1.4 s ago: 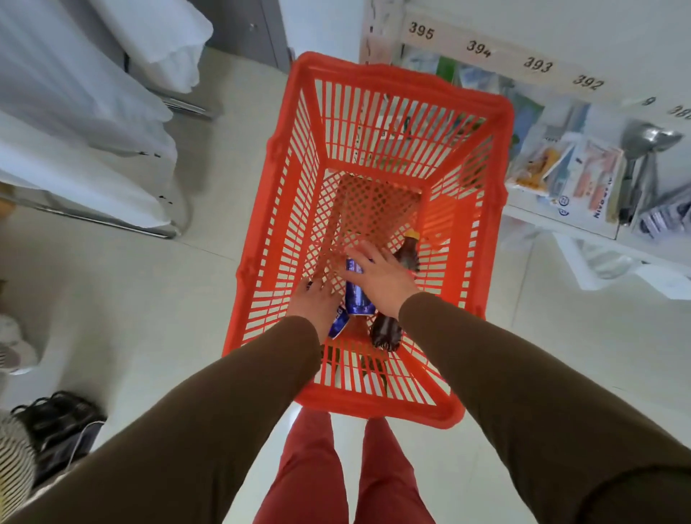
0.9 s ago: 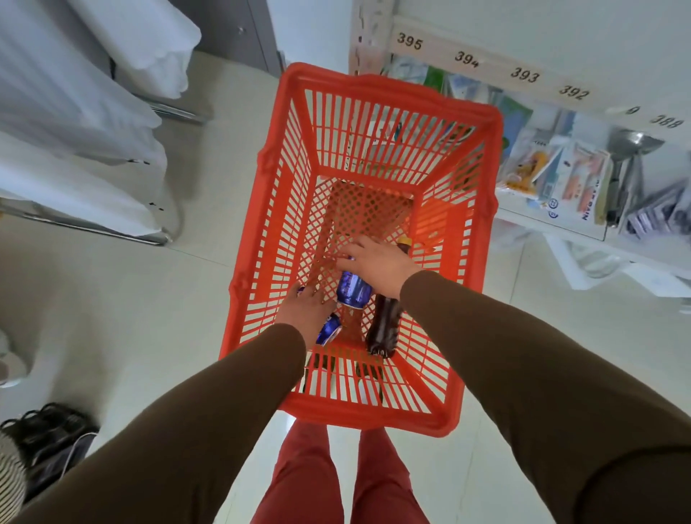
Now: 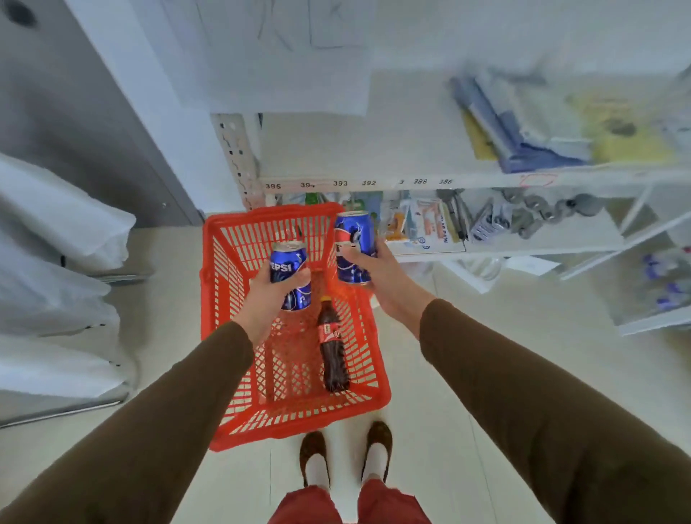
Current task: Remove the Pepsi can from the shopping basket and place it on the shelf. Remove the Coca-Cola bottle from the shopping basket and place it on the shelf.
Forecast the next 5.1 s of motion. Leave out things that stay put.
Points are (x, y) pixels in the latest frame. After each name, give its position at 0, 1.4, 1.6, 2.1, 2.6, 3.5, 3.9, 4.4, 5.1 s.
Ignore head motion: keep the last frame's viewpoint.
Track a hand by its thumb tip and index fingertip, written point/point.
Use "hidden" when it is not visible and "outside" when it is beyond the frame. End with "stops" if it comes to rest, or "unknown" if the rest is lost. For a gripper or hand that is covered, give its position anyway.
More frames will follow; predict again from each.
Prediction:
blue Pepsi can: (290, 277) outside outside outside outside outside outside outside outside
blue Pepsi can: (354, 248) outside outside outside outside outside outside outside outside
left hand: (310, 273)/(296, 256) outside outside outside outside outside outside outside outside
right hand: (337, 249)/(349, 239) outside outside outside outside outside outside outside outside

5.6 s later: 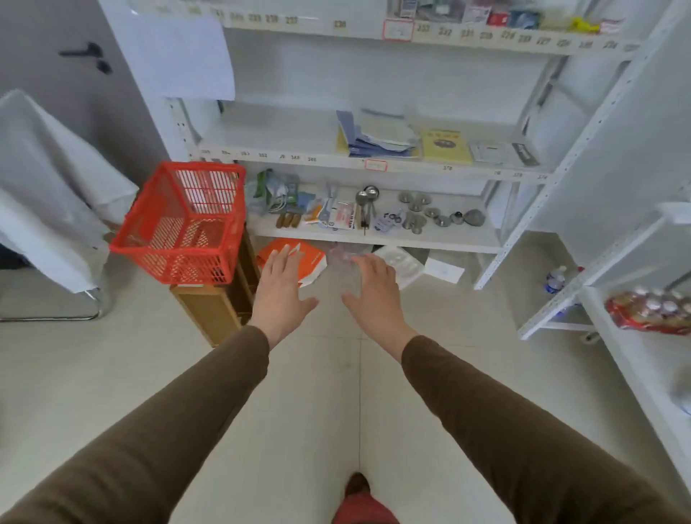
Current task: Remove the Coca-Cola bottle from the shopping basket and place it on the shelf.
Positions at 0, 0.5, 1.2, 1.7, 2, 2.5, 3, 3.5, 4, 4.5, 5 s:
Coca-Cola bottle with yellow cap: hidden (222, 248) (222, 248) (217, 244) (218, 247) (207, 231) (222, 172) (399, 214) outside outside outside
left hand: (317, 297)/(299, 249) (195, 238)/(173, 210) (170, 221)/(167, 207) (183, 229)/(181, 218) (183, 233)/(180, 223) (178, 224)/(176, 213) (198, 184)/(204, 168) (370, 223)/(389, 197) (683, 436)/outside outside outside
right hand: (346, 295)/(353, 261) (214, 223)/(221, 204) (192, 233)/(204, 232) (206, 250)/(226, 246) (204, 252)/(229, 246) (194, 229)/(217, 228) (206, 170)/(226, 170) (377, 206)/(413, 204) outside outside outside

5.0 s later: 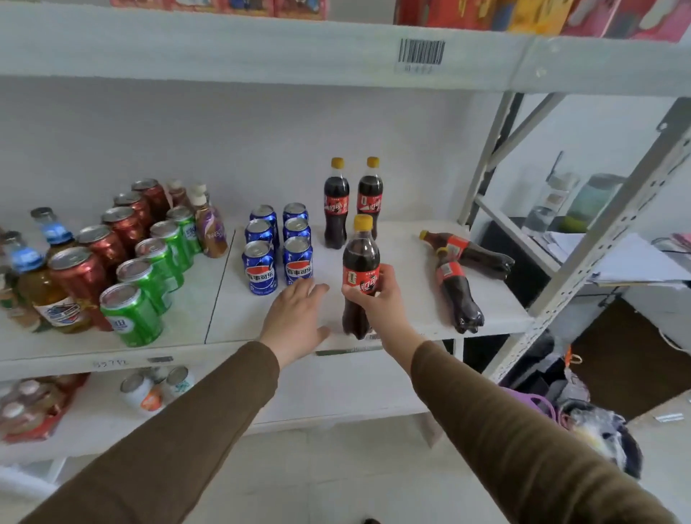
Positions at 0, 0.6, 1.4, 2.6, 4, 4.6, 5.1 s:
Coca-Cola bottle with yellow cap: (361, 278) (358, 213) (365, 197) stops
Coca-Cola bottle with yellow cap: (456, 290) (456, 290) (456, 290) (434, 274) (355, 242) (352, 244) (348, 246)
Coca-Cola bottle with yellow cap: (469, 253) (469, 253) (469, 253) (456, 242) (381, 224) stops
left hand: (330, 325)/(326, 282) (354, 284)/(342, 252) (405, 280)/(395, 249) (446, 269)/(427, 264) (374, 252)/(355, 226) (366, 259)/(346, 233) (366, 267)/(345, 242)
right hand: (344, 288)/(364, 270) (336, 236)/(348, 219) (398, 229)/(411, 212) (453, 253)/(463, 238) (382, 243)/(380, 220) (367, 245)/(383, 225) (376, 244)/(382, 223)

